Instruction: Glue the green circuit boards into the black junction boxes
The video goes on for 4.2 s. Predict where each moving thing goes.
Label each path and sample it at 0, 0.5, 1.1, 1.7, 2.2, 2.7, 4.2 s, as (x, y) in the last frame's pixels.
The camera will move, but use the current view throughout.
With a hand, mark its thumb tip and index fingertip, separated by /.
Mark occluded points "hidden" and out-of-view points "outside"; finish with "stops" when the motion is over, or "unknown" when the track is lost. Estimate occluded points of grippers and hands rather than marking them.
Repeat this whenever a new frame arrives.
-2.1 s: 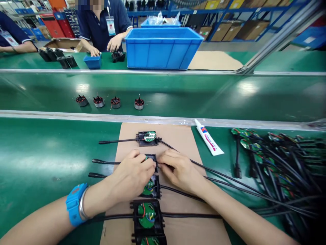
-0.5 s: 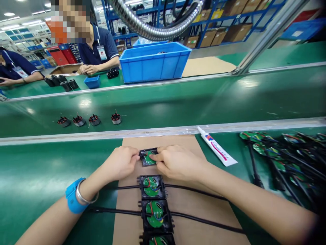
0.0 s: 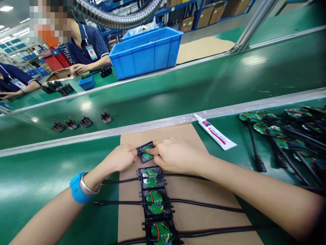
bunch of assembled junction boxes with cables: (154, 194) (154, 194) (154, 194) (154, 194) (154, 194) (154, 194) (160, 237)
left hand: (134, 151)/(133, 162) (136, 158)/(133, 162) (133, 167)/(141, 153) (143, 164)/(148, 161) (145, 163)/(153, 156) (143, 163)/(154, 153) outside
right hand: (156, 155)/(148, 154) (157, 156)/(153, 157) (158, 159)/(148, 156) (157, 154)/(160, 159) (161, 153)/(164, 157) (161, 150)/(160, 152) outside

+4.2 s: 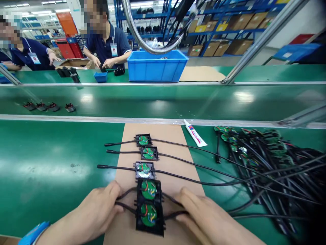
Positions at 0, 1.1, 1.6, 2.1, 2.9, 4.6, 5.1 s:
bunch of assembled junction boxes with cables: (148, 184) (130, 104) (79, 102) stops
black junction box: hidden hidden hidden hidden (25, 244) outside (157, 198)
black junction box: hidden hidden hidden hidden hidden outside (145, 168)
black junction box: hidden hidden hidden hidden hidden outside (83, 168)
left hand: (117, 197)/(120, 194) (119, 103)/(116, 100) (26, 149)/(23, 137) outside outside outside (47, 191)/(54, 174)

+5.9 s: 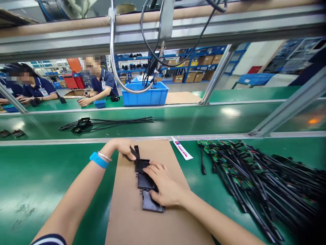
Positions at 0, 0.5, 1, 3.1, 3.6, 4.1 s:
black junction box: (152, 201) (162, 201) (168, 200) hidden (129, 205) (129, 205)
black junction box: (146, 181) (151, 183) (154, 182) hidden (128, 185) (128, 185)
black junction box: (134, 153) (139, 158) (143, 157) hidden hidden hidden
black junction box: (137, 151) (138, 148) (142, 145) hidden hidden hidden
round green circuit board with cables: hidden hidden hidden outside outside (144, 163)
round green circuit board with cables: hidden hidden hidden outside outside (129, 181)
round green circuit board with cables: hidden hidden hidden outside outside (112, 210)
round green circuit board with cables: hidden hidden hidden outside (301, 197) (100, 208)
round green circuit board with cables: hidden hidden hidden outside (293, 219) (86, 221)
left hand: (135, 159)/(132, 156) (139, 151)/(142, 144) (141, 150)/(145, 142) (175, 161)/(181, 155) (227, 175)/(223, 168) (159, 157)/(161, 164)
right hand: (154, 194)/(144, 171) (160, 192)/(150, 175) (166, 192)/(154, 175) outside unknown

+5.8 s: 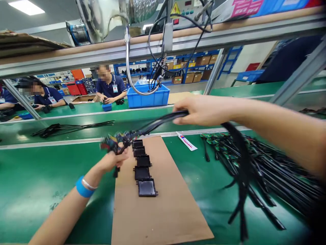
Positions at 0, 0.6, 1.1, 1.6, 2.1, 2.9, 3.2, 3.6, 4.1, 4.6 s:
round green circuit board with cables: (132, 135) (142, 153) (138, 140) (140, 144) (138, 146) stops
round green circuit board with cables: (125, 137) (143, 163) (140, 157) (140, 157) (140, 157) (141, 153) stops
round green circuit board with cables: (118, 140) (145, 176) (141, 168) (141, 168) (141, 168) (141, 168) (142, 175) (145, 162) (143, 163) (143, 165)
round green circuit board with cables: (111, 142) (146, 185) (139, 168) (139, 168) (139, 168) (139, 168) (139, 168) (139, 168) (139, 168) (144, 193)
round green circuit board with cables: (105, 145) (151, 207) hidden hidden hidden hidden hidden hidden hidden hidden
left hand: (131, 156)/(131, 153) (126, 184)/(131, 170) (127, 144)/(127, 148) (128, 144)/(128, 146) (128, 155)/(129, 154) (129, 156)/(130, 156) (137, 184)/(139, 179) (136, 167)/(138, 168) (130, 165)/(131, 167) (133, 197)/(135, 198)

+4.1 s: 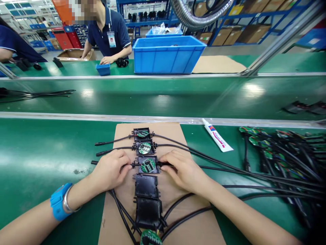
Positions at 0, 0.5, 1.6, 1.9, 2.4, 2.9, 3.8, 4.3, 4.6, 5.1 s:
white glue tube: (218, 137) (218, 137) (218, 137) (218, 137) (218, 135) (158, 128) (151, 115) (153, 117) (157, 119) (155, 116)
round green circuit board with cables: (148, 165) (151, 151) stops
round green circuit board with cables: (151, 238) outside (143, 155) stops
round green circuit board with cables: hidden hidden outside (151, 220) (141, 175) stops
left hand: (129, 164)/(129, 165) (129, 221)/(132, 220) (116, 221)/(124, 220) (116, 213)/(118, 214) (121, 203)/(120, 201) (154, 125)/(151, 120) (144, 157)/(148, 143) stops
right hand: (165, 165)/(161, 161) outside/(155, 241) (181, 230)/(179, 234) (190, 212)/(192, 222) (210, 142)/(211, 143) (164, 128)/(166, 116) (141, 94)/(142, 105) (140, 97)/(142, 109) (146, 98)/(146, 110) (144, 96)/(145, 109)

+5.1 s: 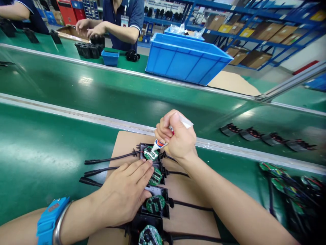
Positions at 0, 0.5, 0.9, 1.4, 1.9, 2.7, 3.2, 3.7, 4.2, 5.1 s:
white glue tube: (171, 134) (177, 160) (161, 163) (174, 168) (173, 161) outside outside outside outside hidden
left hand: (151, 192)/(155, 169) (147, 226)/(158, 200) (143, 225)/(156, 195) (144, 223)/(156, 196) (142, 222)/(156, 196) (135, 239)/(145, 210) (135, 238)/(145, 210) (133, 237)/(146, 211) (133, 241)/(146, 215) outside
right hand: (174, 112)/(167, 128) (189, 131)/(179, 153) (164, 138)/(160, 158) (181, 142)/(174, 163) (177, 138)/(171, 156) outside outside outside outside unknown

